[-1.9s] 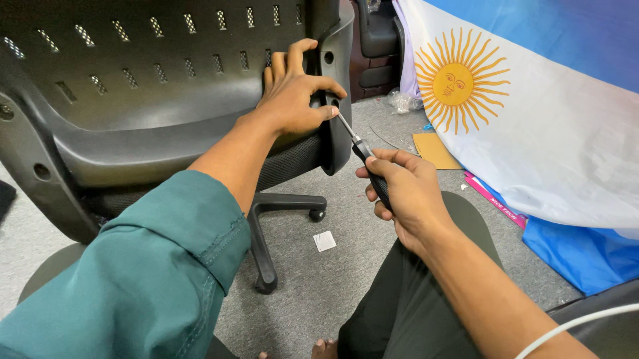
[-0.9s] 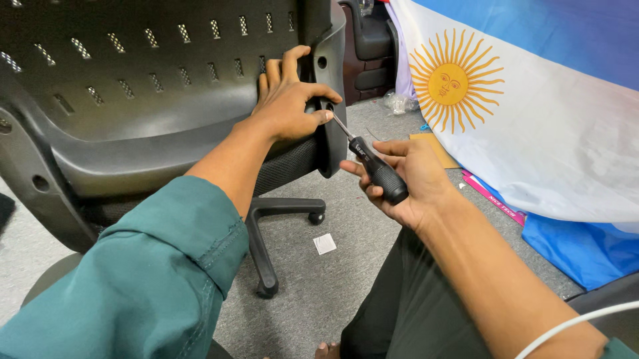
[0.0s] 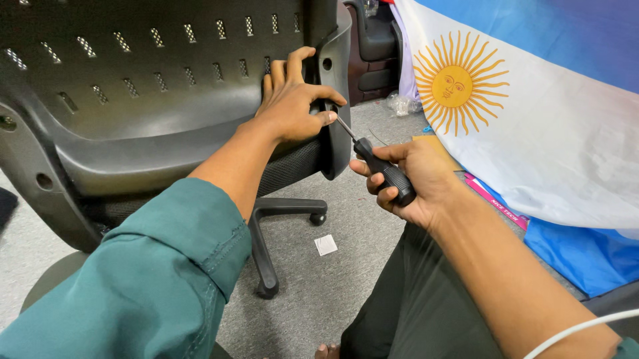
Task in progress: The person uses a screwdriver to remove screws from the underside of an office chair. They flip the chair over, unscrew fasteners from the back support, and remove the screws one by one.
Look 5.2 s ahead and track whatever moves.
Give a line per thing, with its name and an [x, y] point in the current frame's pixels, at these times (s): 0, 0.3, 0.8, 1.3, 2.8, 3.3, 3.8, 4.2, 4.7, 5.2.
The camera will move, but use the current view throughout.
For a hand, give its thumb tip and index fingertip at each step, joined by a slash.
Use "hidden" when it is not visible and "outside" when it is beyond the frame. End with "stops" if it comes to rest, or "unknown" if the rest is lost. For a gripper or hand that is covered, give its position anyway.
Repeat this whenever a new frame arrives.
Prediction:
black-handled screwdriver: [369, 156] [366, 154] [369, 147] [372, 155] [378, 147] [369, 145] [380, 142] [372, 149] [377, 154] [371, 143]
right hand: [378, 149]/[367, 153] [370, 150]/[365, 154] [374, 156]/[376, 139] [378, 161]/[385, 160] [371, 157]/[371, 133] [369, 152]/[369, 159] [394, 145]/[377, 141] [376, 164]/[377, 153] [385, 147]/[375, 153] [380, 159]/[383, 142]

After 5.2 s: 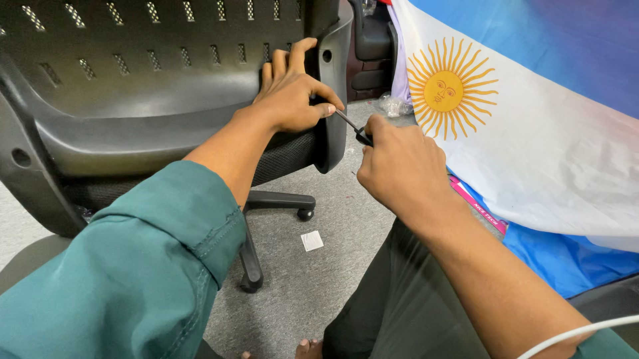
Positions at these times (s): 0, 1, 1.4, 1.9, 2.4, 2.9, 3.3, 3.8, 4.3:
right hand: [372, 154]/[376, 137] [385, 143]/[378, 136] [372, 150]/[367, 142] [384, 145]/[371, 132] [371, 157]/[369, 137] [385, 140]/[367, 145] [375, 148]/[372, 131] [391, 139]/[375, 136] [371, 148]/[361, 123]

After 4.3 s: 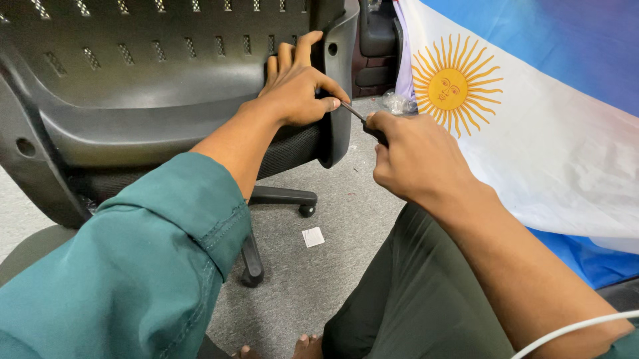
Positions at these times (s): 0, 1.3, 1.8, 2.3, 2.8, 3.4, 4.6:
black-handled screwdriver: [375, 131] [389, 138] [383, 140] [381, 138] [384, 134] stops
left hand: [338, 109]/[344, 104] [340, 113]/[348, 92] [341, 117]/[347, 84] [343, 115]/[349, 88] [343, 114]/[346, 101] stops
right hand: [380, 146]/[371, 120] [395, 155]/[408, 137] [392, 148]/[402, 148] [376, 155]/[389, 136] [380, 144]/[402, 130] [381, 147]/[405, 138] [393, 140]/[395, 135]

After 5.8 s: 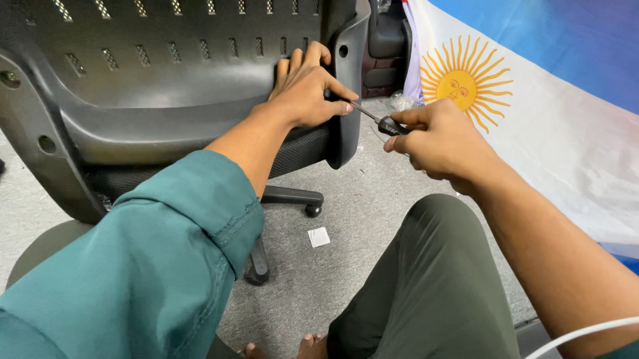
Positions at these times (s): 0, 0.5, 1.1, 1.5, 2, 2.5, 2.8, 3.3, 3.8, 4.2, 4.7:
black-handled screwdriver: [392, 128] [392, 117] [389, 128] [387, 130] [383, 136] [381, 136] [383, 130] [389, 129] stops
right hand: [395, 142]/[392, 123] [407, 124]/[401, 115] [391, 143]/[392, 121] [394, 136]/[387, 127] [392, 143]/[384, 137] [388, 149]/[384, 138] [396, 153]/[386, 127] [401, 133]/[400, 117] [400, 127]/[393, 123] [394, 146]/[385, 119] [403, 127]/[391, 127]

